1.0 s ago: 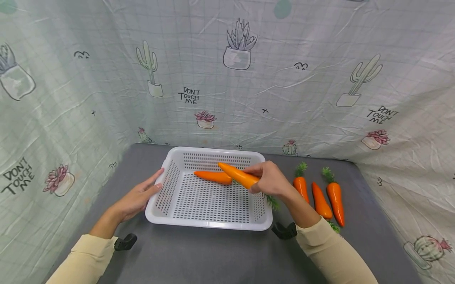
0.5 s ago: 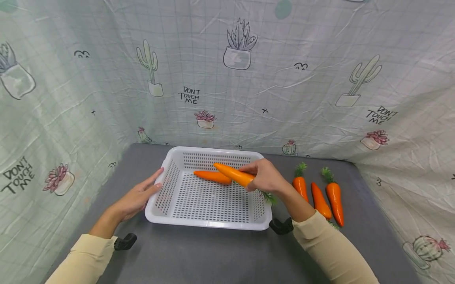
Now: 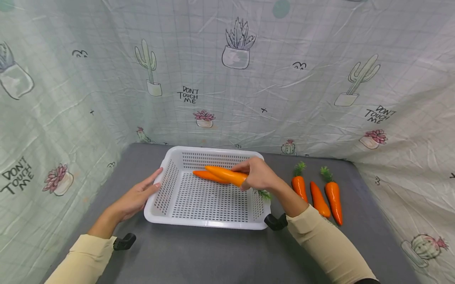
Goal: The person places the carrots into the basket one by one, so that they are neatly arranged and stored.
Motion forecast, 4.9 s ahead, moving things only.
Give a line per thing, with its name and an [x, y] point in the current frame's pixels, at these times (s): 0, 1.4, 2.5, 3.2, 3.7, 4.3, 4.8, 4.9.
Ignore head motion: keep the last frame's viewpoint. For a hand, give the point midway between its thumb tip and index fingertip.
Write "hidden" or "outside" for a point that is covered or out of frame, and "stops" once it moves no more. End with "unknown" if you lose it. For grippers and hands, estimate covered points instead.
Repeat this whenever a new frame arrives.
light orange toy carrot: [228, 176] [218, 178] [213, 179] [213, 182] stops
right hand: [233, 182] [223, 181] [218, 182] stops

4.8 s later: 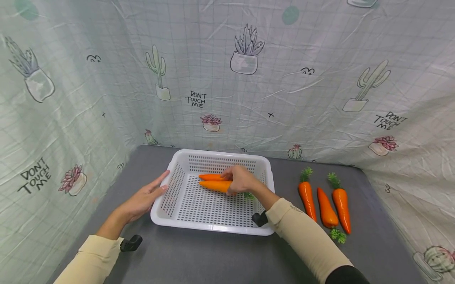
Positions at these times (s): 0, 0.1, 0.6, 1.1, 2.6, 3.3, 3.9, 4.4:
right hand: [222, 186] [222, 186] [222, 188] [223, 189] [232, 178] [274, 173] [297, 180] [309, 187]

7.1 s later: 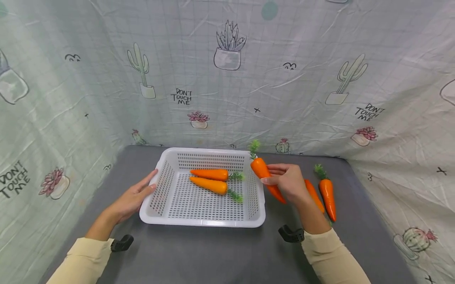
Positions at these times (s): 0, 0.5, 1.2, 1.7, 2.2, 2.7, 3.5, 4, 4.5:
orange toy carrot: [267, 178] [258, 179] [247, 177] [238, 176] [232, 175] [226, 175] [217, 175] [213, 176] [209, 177]
right hand: [263, 172] [254, 174] [244, 174] [233, 174] [226, 173] [221, 173] [211, 175] [208, 176] [205, 177]

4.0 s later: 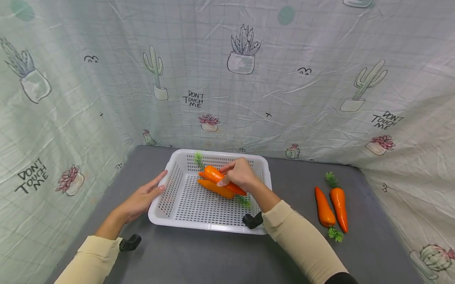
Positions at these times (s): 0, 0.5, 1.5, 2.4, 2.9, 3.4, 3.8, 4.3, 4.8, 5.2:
orange toy carrot: [223, 179] [219, 180] [215, 185] [215, 189] [216, 193] stops
right hand: [217, 179] [214, 180] [209, 184] [210, 189] [211, 191] [212, 190] [214, 184] [228, 170] [250, 162] [265, 162]

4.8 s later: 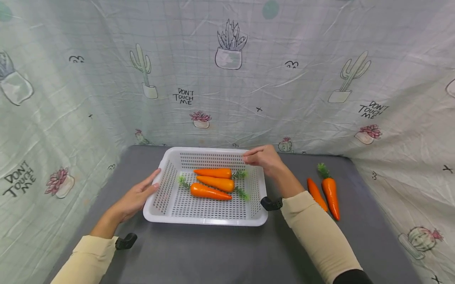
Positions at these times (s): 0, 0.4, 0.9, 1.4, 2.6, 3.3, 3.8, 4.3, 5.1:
orange toy carrot: [317, 195] [317, 195] [317, 195] [317, 195] [317, 195] [314, 196] [310, 193] [303, 190] [297, 187]
right hand: [242, 157] [257, 157] [276, 159] [294, 167] [315, 192] [313, 200] [309, 197] [304, 194] [297, 189]

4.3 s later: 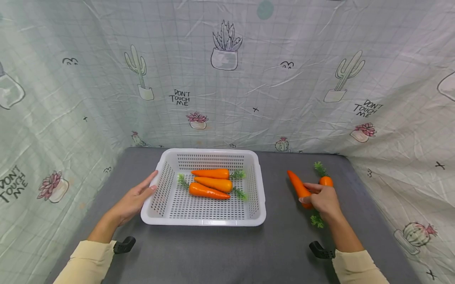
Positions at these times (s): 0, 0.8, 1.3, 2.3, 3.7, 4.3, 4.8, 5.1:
orange toy carrot: [300, 189] [294, 186] [286, 185] [268, 184] [237, 183] [227, 184] [222, 187] [218, 190]
right hand: [301, 193] [294, 188] [287, 188] [271, 186] [248, 188] [239, 189] [231, 192] [228, 193]

